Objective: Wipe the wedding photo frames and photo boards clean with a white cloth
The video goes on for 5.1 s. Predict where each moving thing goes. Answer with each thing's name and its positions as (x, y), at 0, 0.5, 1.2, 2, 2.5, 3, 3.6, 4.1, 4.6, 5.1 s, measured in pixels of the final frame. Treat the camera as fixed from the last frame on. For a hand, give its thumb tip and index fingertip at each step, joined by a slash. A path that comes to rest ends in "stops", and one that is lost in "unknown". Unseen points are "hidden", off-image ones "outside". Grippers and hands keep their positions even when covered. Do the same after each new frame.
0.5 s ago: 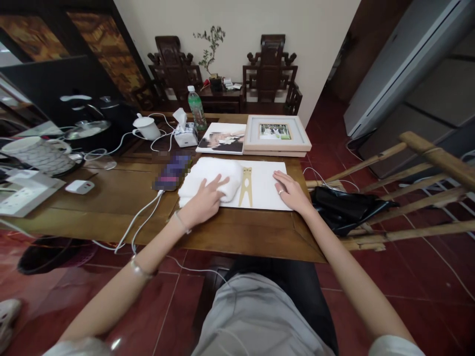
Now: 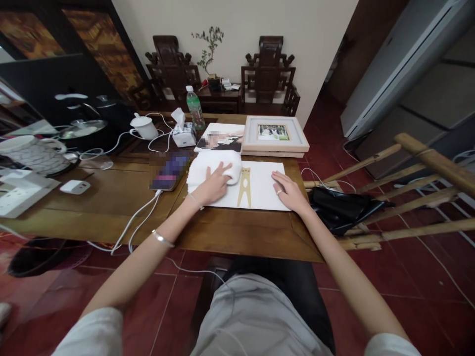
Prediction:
folded white cloth: (215, 169) (234, 200) (245, 202) (244, 206) (246, 164) (243, 197) (253, 206) (260, 161) (225, 163) (204, 194)
left hand: (222, 185)/(230, 185) (240, 223)/(251, 224) (260, 223)/(266, 219) (257, 229)/(262, 226) (257, 179)/(263, 177) (255, 216)/(260, 212) (272, 228)/(273, 225) (274, 163)/(273, 169) (245, 164)/(242, 170) (209, 211)/(217, 216)
right hand: (274, 185)/(268, 175) (274, 185)/(267, 176) (276, 187)/(267, 175) (277, 185)/(267, 176) (277, 184)/(268, 175) (276, 183)/(268, 174) (280, 175)/(271, 170) (274, 185)/(267, 175) stops

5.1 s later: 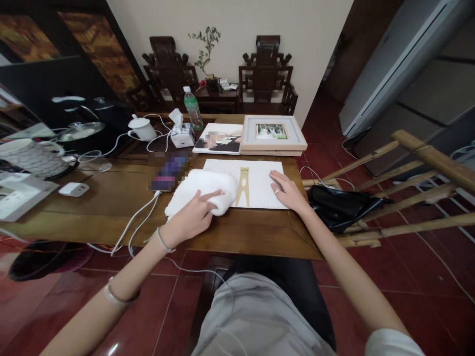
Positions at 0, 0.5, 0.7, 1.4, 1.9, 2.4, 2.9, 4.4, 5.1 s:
folded white cloth: (203, 194) (211, 163) (211, 168) (211, 163) (205, 204) (231, 171) (236, 173) hidden (216, 167)
left hand: (207, 211)/(216, 216) (219, 175)/(225, 175) (216, 184)/(222, 185) (220, 173)/(226, 172) (212, 222)/(220, 226) (241, 186)/(249, 185) (248, 188)/(255, 187) unknown

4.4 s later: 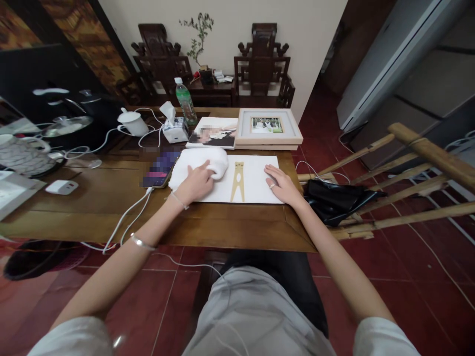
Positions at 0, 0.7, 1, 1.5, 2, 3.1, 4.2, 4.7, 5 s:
folded white cloth: hidden (210, 162) (226, 194) (238, 167) (240, 166) (261, 155) (234, 161) (238, 185) (224, 159)
right hand: (267, 179)/(261, 170) (268, 179)/(261, 170) (267, 179)/(261, 170) (268, 177)/(263, 166) (271, 173)/(268, 161) (269, 178)/(263, 169) stops

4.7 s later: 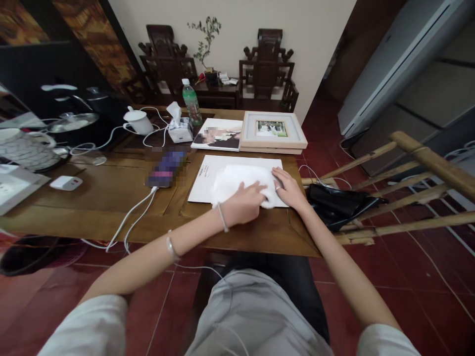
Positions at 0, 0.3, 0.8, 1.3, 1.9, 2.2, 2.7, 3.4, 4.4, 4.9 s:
folded white cloth: (243, 187) (229, 161) (203, 196) (211, 163) (202, 191) (208, 163) (207, 189) (235, 198) (245, 197) (246, 163)
left hand: (254, 203)/(262, 203) (241, 164)/(244, 169) (205, 216)/(215, 220) (215, 175)/(225, 176) (205, 209)/(217, 209) (221, 177)/(225, 177) (214, 208)/(223, 212) (246, 221)/(253, 221) (261, 217)/(261, 211) (261, 177)/(264, 173)

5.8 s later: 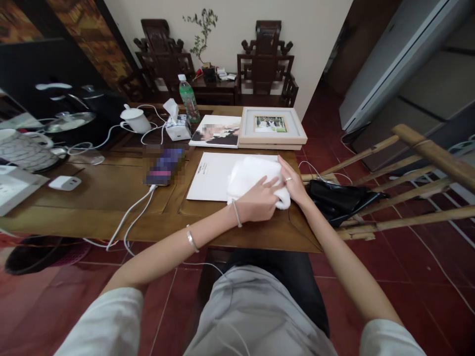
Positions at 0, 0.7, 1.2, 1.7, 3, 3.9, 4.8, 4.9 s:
folded white cloth: (258, 182) (262, 155) (219, 155) (202, 193) (207, 156) (211, 167) (209, 174) (212, 164)
left hand: (275, 204)/(275, 203) (277, 159)/(274, 167) (233, 155)/(229, 161) (211, 211)/(215, 217) (204, 167)/(211, 170) (214, 183)/(222, 184) (216, 189)/(226, 188) (219, 177)/(227, 175)
right hand: (281, 165)/(275, 156) (273, 177)/(265, 167) stops

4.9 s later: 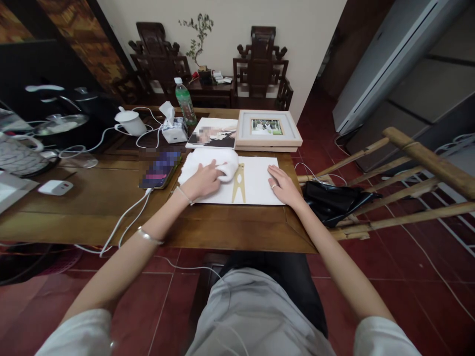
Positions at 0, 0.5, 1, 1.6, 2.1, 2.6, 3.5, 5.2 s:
folded white cloth: (209, 167) (201, 194) (217, 168) (233, 207) (235, 160) (241, 205) (241, 204) (248, 156)
left hand: (216, 180)/(224, 177) (208, 210)/(217, 209) (228, 179)/(236, 178) (243, 229)/(251, 229) (246, 169)/(252, 170) (257, 231)/(259, 223) (262, 228)/(261, 220) (263, 156)/(261, 159)

